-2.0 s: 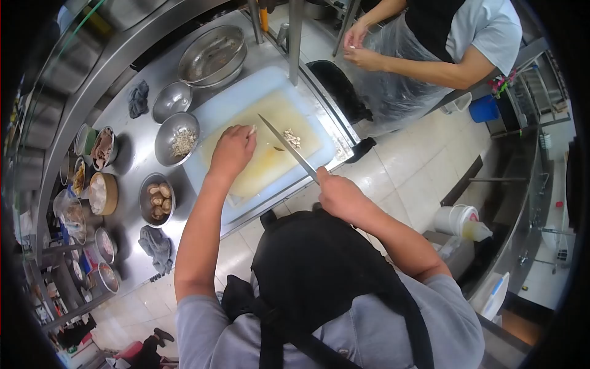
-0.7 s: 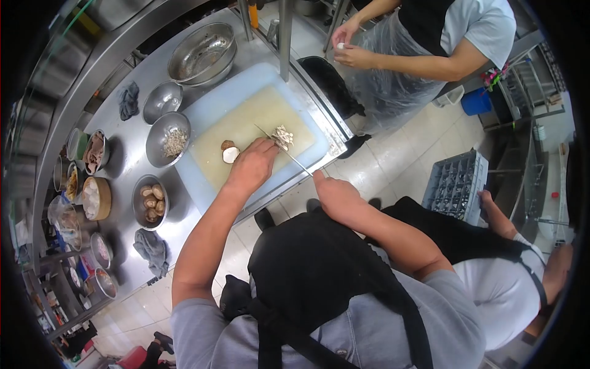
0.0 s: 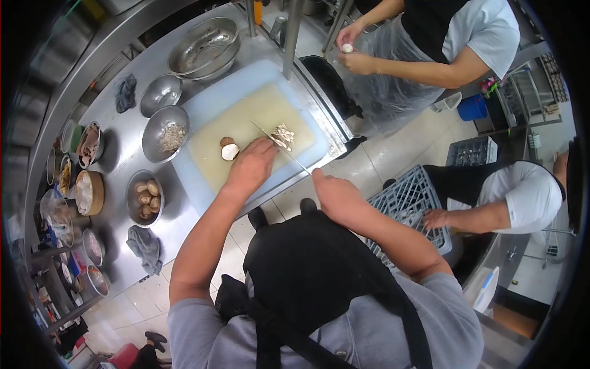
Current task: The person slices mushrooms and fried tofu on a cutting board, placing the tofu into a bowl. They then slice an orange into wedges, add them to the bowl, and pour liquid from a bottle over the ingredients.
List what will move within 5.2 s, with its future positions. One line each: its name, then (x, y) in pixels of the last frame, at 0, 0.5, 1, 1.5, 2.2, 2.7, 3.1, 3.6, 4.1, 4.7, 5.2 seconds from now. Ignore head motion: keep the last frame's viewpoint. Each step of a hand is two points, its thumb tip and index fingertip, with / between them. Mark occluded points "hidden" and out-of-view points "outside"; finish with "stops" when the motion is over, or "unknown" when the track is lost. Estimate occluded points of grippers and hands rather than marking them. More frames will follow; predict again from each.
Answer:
kitchen knife with yellow handle: (290, 155) (288, 156) (289, 159) (286, 154) (286, 157) (284, 157) (287, 157) (287, 160) (286, 161) (300, 146) (288, 162)
left hand: (270, 156)/(274, 150) (270, 155)/(274, 150) (271, 155)/(272, 151) (270, 154)/(271, 152) (267, 157)/(270, 150) (265, 156)/(269, 149) (265, 152)/(267, 147) (265, 152)/(266, 149) (265, 154)/(265, 151) (263, 147)/(263, 142) (235, 155)/(227, 150)

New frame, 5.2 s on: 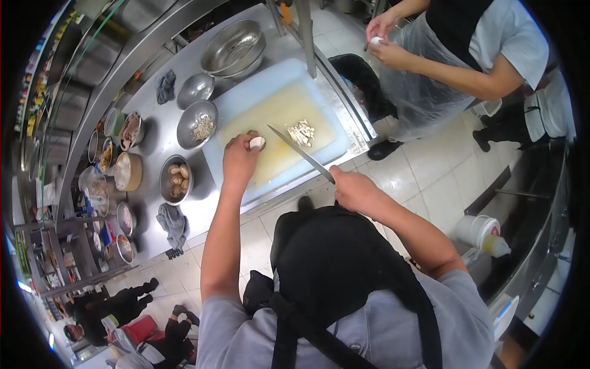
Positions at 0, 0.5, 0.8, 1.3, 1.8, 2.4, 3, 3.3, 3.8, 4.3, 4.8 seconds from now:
kitchen knife with yellow handle: (305, 156) (304, 155) (306, 157) (303, 155) (306, 154) (303, 153) (296, 151) (295, 154) (293, 153) (296, 158) (289, 155)
mushroom piece with white cut face: (257, 143) (253, 138) (279, 146) (286, 146) hidden hidden hidden hidden hidden hidden hidden
left hand: (258, 146)/(251, 142) (251, 138)/(248, 133) (273, 150)/(275, 144) (279, 157)/(285, 152) (278, 157)/(287, 145) (282, 157)/(286, 152) (277, 159)/(285, 150) (276, 158)/(281, 151) (274, 158)/(282, 150) (276, 161)/(282, 152) (279, 160)/(281, 154)
right hand: (343, 189)/(338, 177) (335, 197)/(333, 182) (333, 197)/(335, 183) (336, 196)/(333, 184) (335, 190)/(329, 175) (339, 185)/(332, 166) (331, 188)/(327, 168) (328, 188)/(326, 177) (328, 191)/(325, 177) (330, 193)/(328, 180) (325, 191)/(321, 179)

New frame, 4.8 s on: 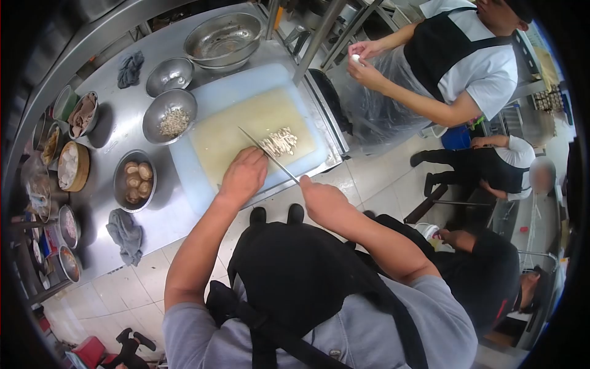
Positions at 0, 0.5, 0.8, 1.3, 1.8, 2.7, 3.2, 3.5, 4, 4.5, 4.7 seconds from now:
kitchen knife with yellow handle: (276, 161) (273, 162) (273, 162) (276, 167) (273, 165) (270, 164) (305, 146) (311, 155) (300, 163) (340, 155) (335, 159)
left hand: (263, 166)/(265, 160) (262, 166)/(264, 161) (261, 166)/(264, 161) (261, 167)/(261, 163) (260, 166)/(261, 163) (259, 167)/(260, 164) (270, 150)/(266, 148) (280, 153)/(288, 144) (264, 161)/(265, 154) (268, 148)/(299, 135) (268, 148)/(284, 141)
right hand: (313, 199)/(308, 187) (312, 199)/(308, 188) (312, 201)/(307, 189) (315, 201)/(311, 190) (312, 200)/(308, 189) (308, 199)/(305, 186) (332, 191)/(332, 177) (339, 185)/(337, 175) (327, 179)/(320, 166) (356, 197)/(358, 181) (349, 201)/(353, 186)

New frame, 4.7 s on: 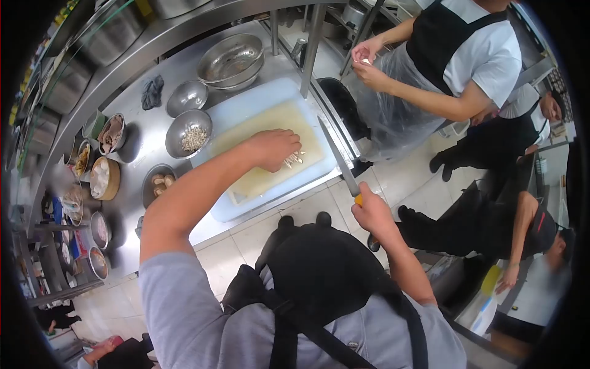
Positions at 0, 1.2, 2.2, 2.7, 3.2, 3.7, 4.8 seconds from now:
kitchen knife with yellow handle: (342, 164) (322, 130) (317, 120) (309, 130) (305, 133) (303, 139) (278, 132)
pile of sliced mushroom strips: (292, 157) (269, 158) stops
left hand: (278, 158)/(292, 150) (303, 154)/(301, 153) (302, 147)/(300, 144) (269, 148)/(265, 144) (285, 157)/(275, 142) (286, 157)/(276, 143) (255, 212)/(250, 208)
right hand: (358, 205)/(362, 190) (345, 163)/(342, 141) (341, 157)/(337, 133) (335, 157)/(329, 134) (331, 158)/(326, 134) (331, 164)/(324, 139) (305, 138)/(299, 129)

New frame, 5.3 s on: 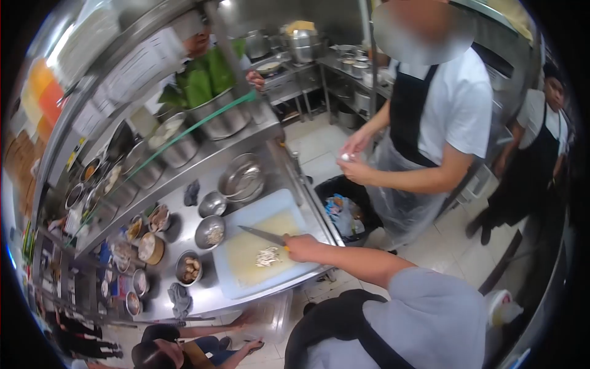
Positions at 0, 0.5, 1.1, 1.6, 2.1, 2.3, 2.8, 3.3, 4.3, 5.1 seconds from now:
kitchen knife with yellow handle: hidden hidden (268, 240) (269, 240) (266, 239) (267, 236) (272, 239) (272, 236) (281, 235) (278, 233)

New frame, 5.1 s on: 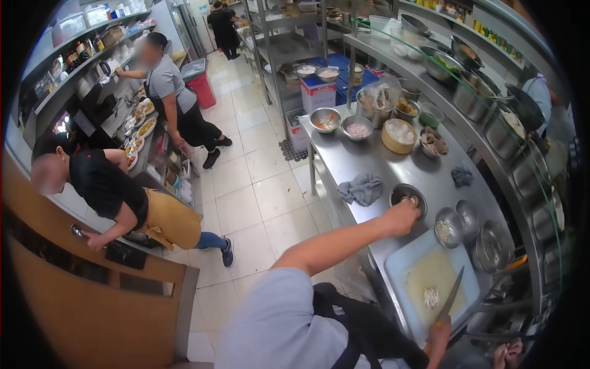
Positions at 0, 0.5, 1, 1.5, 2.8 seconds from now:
whole brown mushroom: (411, 202) (405, 235) (397, 269) (401, 276) (415, 309)
left hand: (412, 223)/(413, 219) (390, 266)/(391, 260) (394, 273)/(400, 269) (400, 279)/(406, 276) (416, 316)/(417, 315)

